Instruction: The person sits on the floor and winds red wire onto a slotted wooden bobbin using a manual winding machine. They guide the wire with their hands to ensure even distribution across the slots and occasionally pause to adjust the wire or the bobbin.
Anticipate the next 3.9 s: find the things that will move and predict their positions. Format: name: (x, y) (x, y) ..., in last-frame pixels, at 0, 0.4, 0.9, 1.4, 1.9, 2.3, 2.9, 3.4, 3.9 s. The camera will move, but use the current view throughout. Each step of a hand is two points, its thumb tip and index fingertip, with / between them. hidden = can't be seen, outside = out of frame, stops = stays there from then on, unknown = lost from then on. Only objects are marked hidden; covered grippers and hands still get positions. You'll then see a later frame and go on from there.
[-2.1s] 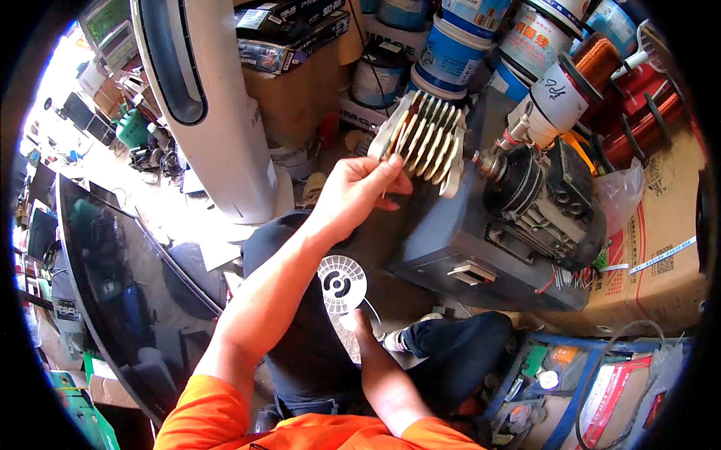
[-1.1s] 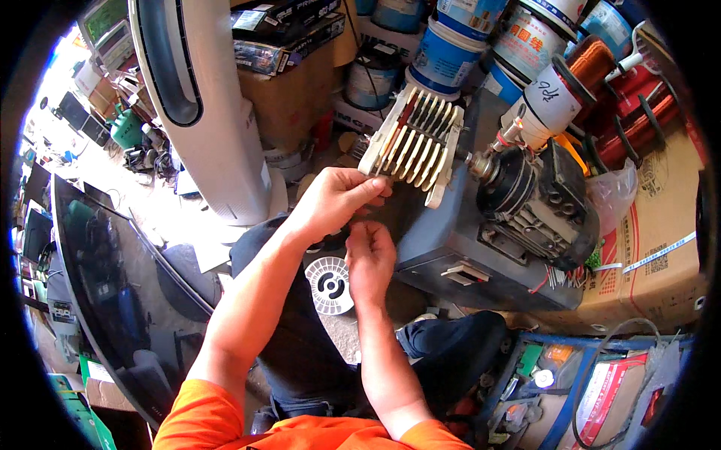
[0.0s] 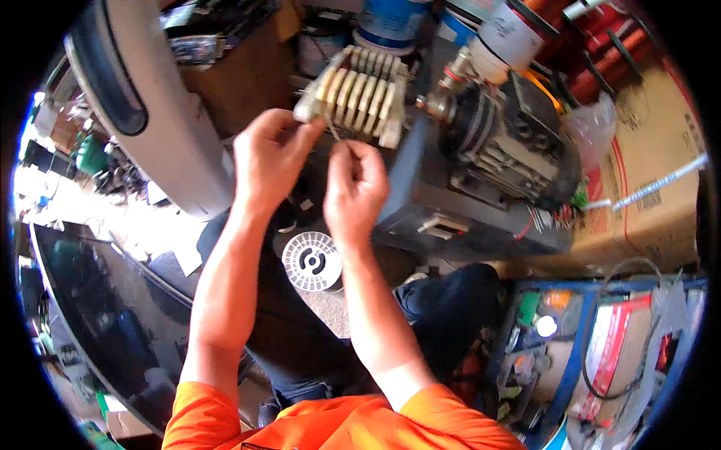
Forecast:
slotted wooden bobbin: (356, 96) (365, 88) (374, 83) (372, 78) (371, 78) (390, 77) (373, 79) (370, 95) (384, 78)
thin red wire: (335, 134) (346, 125) (349, 140) (339, 146) (338, 146) (346, 146) (343, 153) (342, 155) (344, 143)
left hand: (314, 123)/(303, 127) (329, 95)/(310, 75) (352, 35)/(331, 25) (358, 34)/(318, 19) (323, 45)/(345, 27) (330, 109)/(342, 92) (322, 51)/(344, 53) (312, 107)/(333, 102) (327, 96)/(343, 75)
right hand: (340, 148)/(338, 148) (348, 141)/(343, 144) (350, 143)/(351, 150) (341, 151)/(338, 159) (335, 152)/(334, 160) (344, 155)/(338, 160) (341, 161)/(334, 169) (339, 161)/(335, 168) (339, 155)/(335, 161)

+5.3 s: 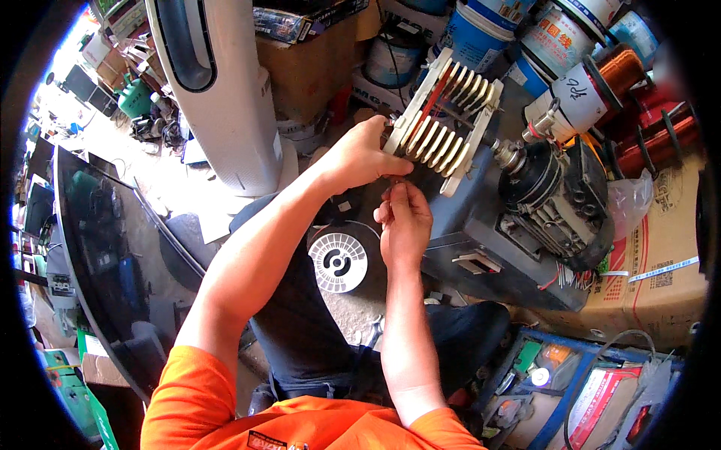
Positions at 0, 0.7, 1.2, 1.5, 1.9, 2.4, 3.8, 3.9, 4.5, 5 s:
thin red wire: (399, 179) (399, 180) (402, 166) (404, 164) (403, 165) (415, 150) stops
thin white guide tube: (366, 226) (392, 197) (389, 191) (394, 185) (401, 174) (409, 161) (404, 168) stops
left hand: (407, 166)/(386, 141) (409, 171)/(394, 147) (406, 172)/(392, 144) (406, 170)/(391, 147) (402, 173)/(393, 145) (401, 173)/(394, 150) (401, 183)/(389, 198) stops
right hand: (393, 191)/(392, 181) (392, 209)/(388, 206) (374, 213)/(368, 213) (394, 193)/(387, 193) (391, 190)/(381, 196) (393, 188)/(383, 196) stops

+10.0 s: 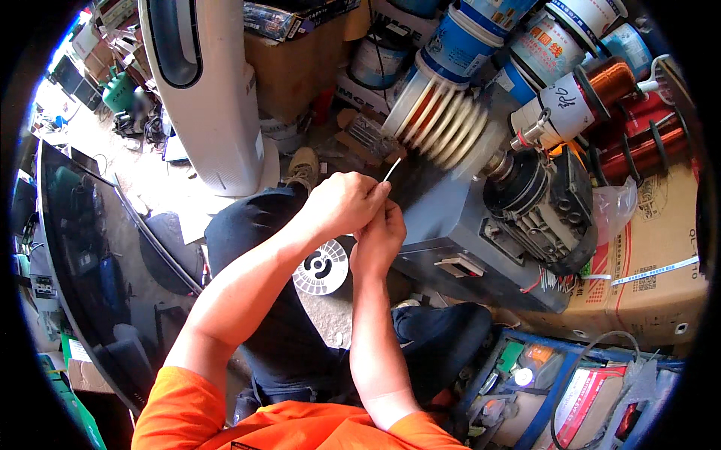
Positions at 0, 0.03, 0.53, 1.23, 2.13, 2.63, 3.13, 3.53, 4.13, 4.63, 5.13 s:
thin red wire: (403, 154) (402, 154) (403, 152) (392, 156) (399, 152) (392, 152) (395, 150) (395, 151) (397, 150) (398, 149) (391, 168)
thin white guide tube: (391, 171) (390, 171) (388, 170) (374, 169) (384, 169) (374, 166) (375, 163) (374, 163) (375, 164) (381, 166) hidden
left hand: (387, 185)/(371, 200) (387, 185)/(372, 199) (386, 184)/(373, 200) (384, 185)/(367, 197) (384, 186)/(370, 200) (383, 183)/(369, 198) (383, 183)/(368, 198) (384, 183)/(366, 196) (383, 184)/(365, 197) (383, 183)/(371, 194) (400, 170)/(396, 190)

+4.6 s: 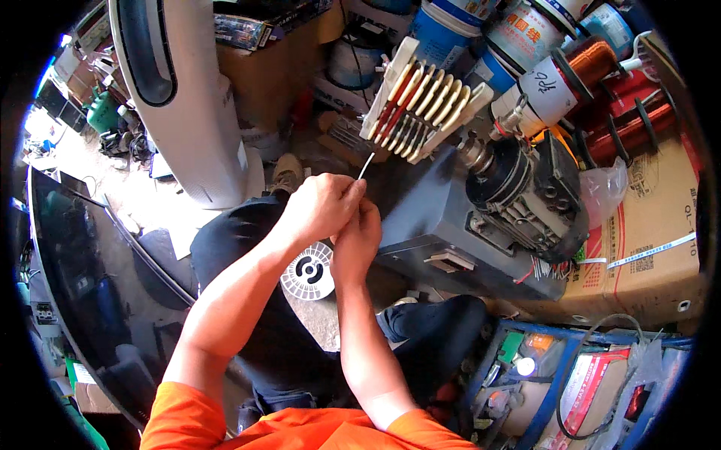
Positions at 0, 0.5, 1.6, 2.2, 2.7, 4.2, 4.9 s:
slotted wooden bobbin: (422, 105) (409, 122) (405, 124) (406, 122) (404, 121) stops
thin red wire: (376, 148) (372, 168) (360, 137) (375, 163) (359, 175) (364, 172) (381, 147)
thin white guide tube: (365, 166) hidden (345, 246) stops
left hand: (363, 184)/(352, 196) (378, 170)/(377, 190) (384, 141)/(388, 168) (377, 152)/(381, 183) (366, 159)/(368, 176) (366, 166)/(359, 167) (379, 124)/(344, 123)
right hand: (353, 199)/(346, 199) (326, 233)/(322, 236) (317, 291)/(322, 292) (369, 194)/(362, 180) (359, 182)/(350, 184) (362, 182)/(359, 177) (384, 158)/(380, 153)

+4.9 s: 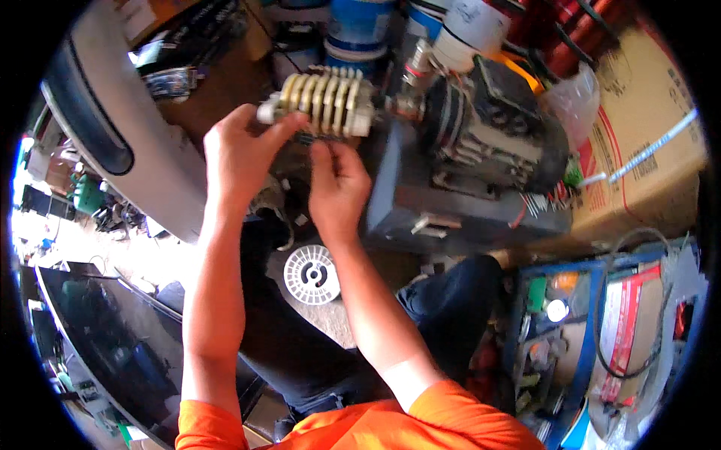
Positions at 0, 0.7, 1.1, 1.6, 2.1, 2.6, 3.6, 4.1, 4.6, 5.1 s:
slotted wooden bobbin: (321, 101) (327, 87) (329, 101) (338, 92) (331, 103) (320, 106) (333, 89) (316, 106) (321, 95) (321, 95)
thin red wire: (315, 137) (332, 152) (327, 166) (331, 161) (329, 169) (329, 159) (330, 161) (330, 168) (328, 162) (326, 161)
thin white guide tube: (300, 242) (300, 242) (300, 242) (300, 242) (300, 242) (300, 242) (300, 242) (300, 242) (302, 234) (309, 184)
left hand: (299, 118)/(271, 129) (314, 52)/(299, 34) (292, 46)/(312, 51) (287, 97)/(303, 125) (292, 88)/(312, 68) (278, 135)/(300, 119) (308, 122)/(311, 112) (320, 150)/(310, 132) (323, 220)/(319, 212) (325, 191)/(327, 187)
right hand: (321, 147)/(318, 143) (329, 160)/(323, 173) (326, 174)/(320, 186) (330, 170)/(323, 185) (328, 177)/(323, 194) (329, 169)/(323, 187) (331, 169)/(323, 186) (333, 172)/(319, 185) (341, 168)/(318, 168) (324, 207)/(322, 197)

